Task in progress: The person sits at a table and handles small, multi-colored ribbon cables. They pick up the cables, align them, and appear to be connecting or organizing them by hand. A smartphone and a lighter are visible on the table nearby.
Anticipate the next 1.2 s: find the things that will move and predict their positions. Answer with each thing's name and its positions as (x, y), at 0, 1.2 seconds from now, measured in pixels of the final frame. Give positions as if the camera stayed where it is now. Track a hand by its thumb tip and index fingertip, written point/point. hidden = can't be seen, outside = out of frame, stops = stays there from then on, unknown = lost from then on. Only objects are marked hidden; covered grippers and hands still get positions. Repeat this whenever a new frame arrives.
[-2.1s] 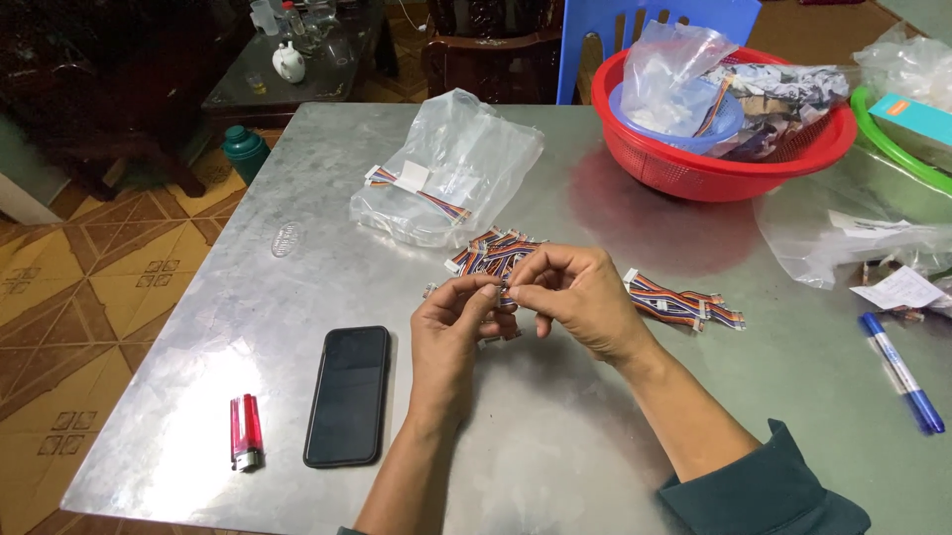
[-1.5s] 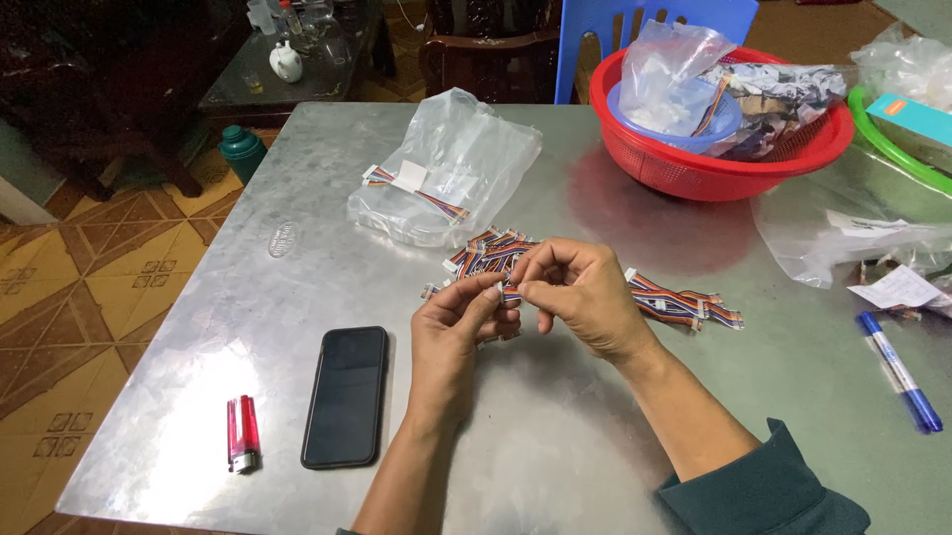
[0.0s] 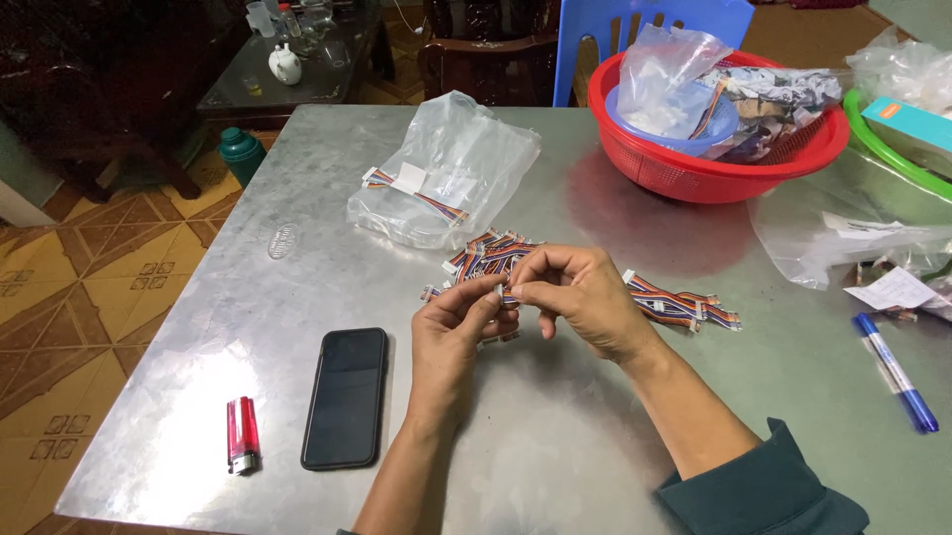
multi-colored ribbon cable with white connectors: (510, 294) (535, 313)
left hand: (497, 298)/(502, 279) (500, 319)/(506, 306)
right hand: (510, 295)/(515, 293) (569, 309)/(570, 308)

